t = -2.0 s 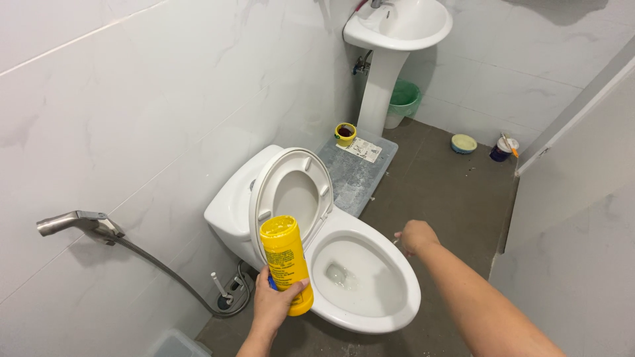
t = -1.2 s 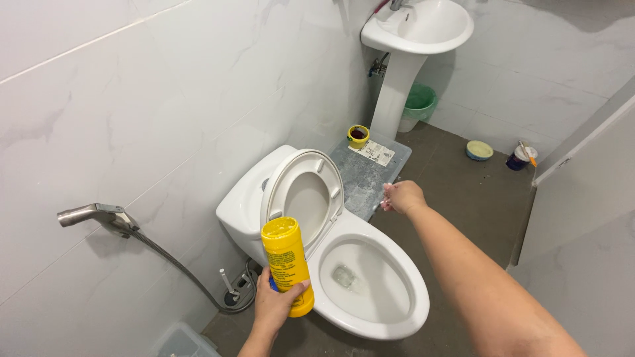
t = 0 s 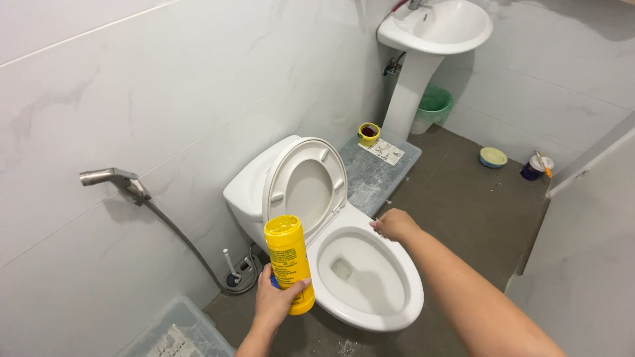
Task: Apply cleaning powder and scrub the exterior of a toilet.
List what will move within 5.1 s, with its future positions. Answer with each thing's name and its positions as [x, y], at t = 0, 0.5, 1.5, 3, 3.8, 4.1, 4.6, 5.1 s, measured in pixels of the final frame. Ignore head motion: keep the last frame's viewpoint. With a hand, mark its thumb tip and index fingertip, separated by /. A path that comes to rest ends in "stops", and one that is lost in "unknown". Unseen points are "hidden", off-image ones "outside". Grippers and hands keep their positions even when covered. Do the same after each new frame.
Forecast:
yellow cleaning powder canister: [290, 263] [280, 272] [341, 253] [314, 287] [319, 290] stops
blue perforated cap: [274, 281] [265, 291] [291, 245] [316, 269] [319, 286] stops
left hand: [306, 281]/[279, 264] [299, 289]/[269, 272] [275, 224]/[292, 225] [308, 260]/[309, 259] [315, 285]/[313, 271] [315, 285]/[310, 269] [310, 271]/[313, 269] [308, 274]/[310, 273]
right hand: [371, 226]/[382, 236] [358, 202]/[368, 206] [324, 266]/[332, 229] [314, 278]/[315, 259] [323, 290]/[327, 275] [326, 283]/[330, 272] [329, 266]/[326, 271] [327, 272]/[326, 275]

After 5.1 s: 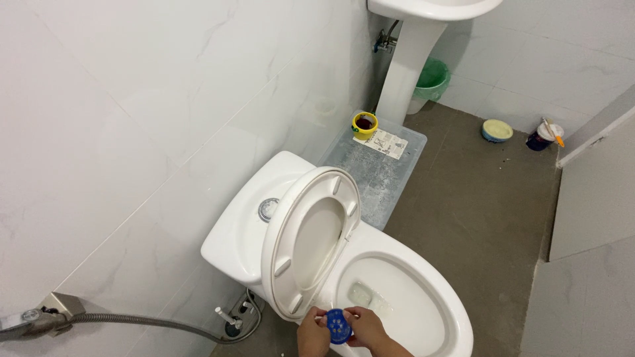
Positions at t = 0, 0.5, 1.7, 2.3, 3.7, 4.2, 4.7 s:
yellow cleaning powder canister: [338, 333] [343, 328] [535, 204] [449, 153] hidden hidden hidden
blue perforated cap: [337, 325] [342, 312] [568, 171] [471, 108] hidden hidden hidden
left hand: [322, 317]/[324, 314] [331, 302]/[329, 299] [533, 174]/[512, 170] [462, 142]/[430, 123] unknown
right hand: [344, 311]/[342, 312] [347, 300]/[348, 298] [517, 205]/[528, 172] [450, 154]/[440, 116] unknown

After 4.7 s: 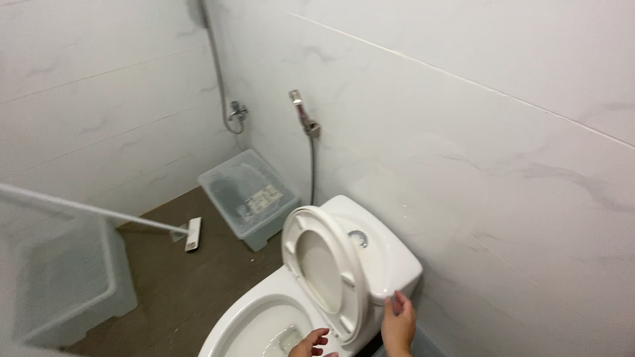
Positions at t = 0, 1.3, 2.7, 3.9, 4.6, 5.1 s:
metal bidet sprayer: [302, 112] [302, 112] [302, 112] [250, 189] [274, 197] [306, 190]
left hand: [332, 351]/[325, 329] [164, 290]/[167, 283] [290, 156]/[296, 147] [244, 200]/[247, 203] [269, 206]/[270, 212] [299, 201]/[301, 209]
right hand: [386, 301]/[397, 295] [259, 271]/[246, 280] [295, 232]/[291, 229] [306, 231]/[298, 224] [326, 230]/[314, 226] [361, 237]/[359, 232]

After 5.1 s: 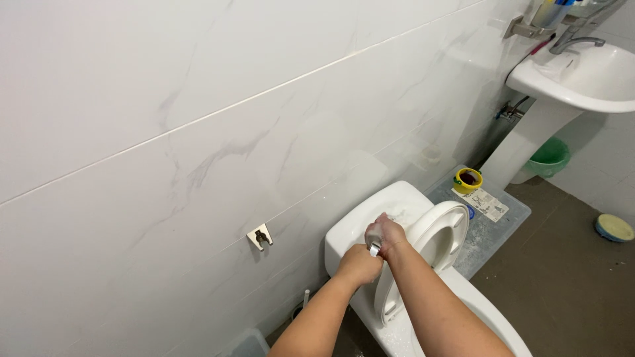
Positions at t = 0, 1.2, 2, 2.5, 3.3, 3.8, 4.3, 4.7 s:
metal bidet sprayer: [374, 245] [421, 317] outside outside outside [397, 340] [241, 224] [238, 205]
left hand: [380, 259]/[378, 262] [423, 334]/[419, 334] outside outside outside [415, 351]/[408, 353] [269, 219]/[262, 229] [262, 200]/[252, 212]
right hand: [380, 215]/[379, 215] [427, 282]/[420, 288] outside outside [486, 338]/[482, 342] [449, 299]/[443, 326] [384, 293]/[387, 324] [382, 309]/[377, 328]

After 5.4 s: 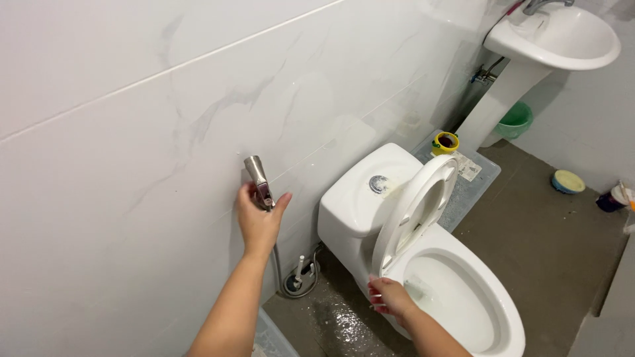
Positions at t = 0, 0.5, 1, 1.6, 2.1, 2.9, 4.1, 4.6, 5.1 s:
white toilet seat and lid: [418, 212] [418, 212] [418, 212] [418, 212] [418, 212] [418, 212] [471, 282] [466, 287] [466, 287]
left hand: [289, 195]/[257, 188] [285, 279]/[254, 279] [304, 329]/[287, 335] [313, 331]/[303, 335] [314, 336]/[305, 339] [312, 332]/[306, 336] [510, 341]/[493, 321] unknown
right hand: [371, 276]/[370, 289] [344, 297]/[347, 304] [330, 296]/[327, 289] [324, 273]/[318, 267] [321, 269]/[320, 264] [330, 270]/[332, 272] unknown

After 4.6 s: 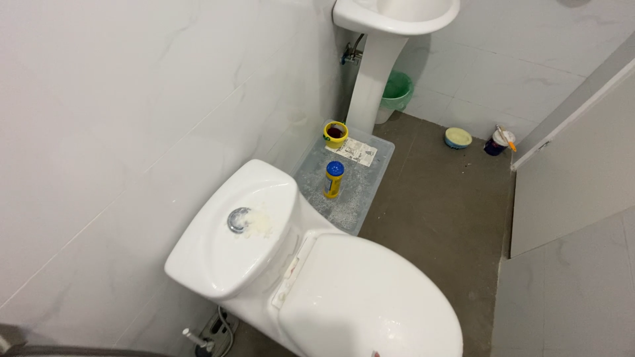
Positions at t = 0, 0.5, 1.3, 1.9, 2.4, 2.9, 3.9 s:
white scrub brush: hidden hidden [258, 229] [259, 232] [329, 265] [336, 305] [243, 214]

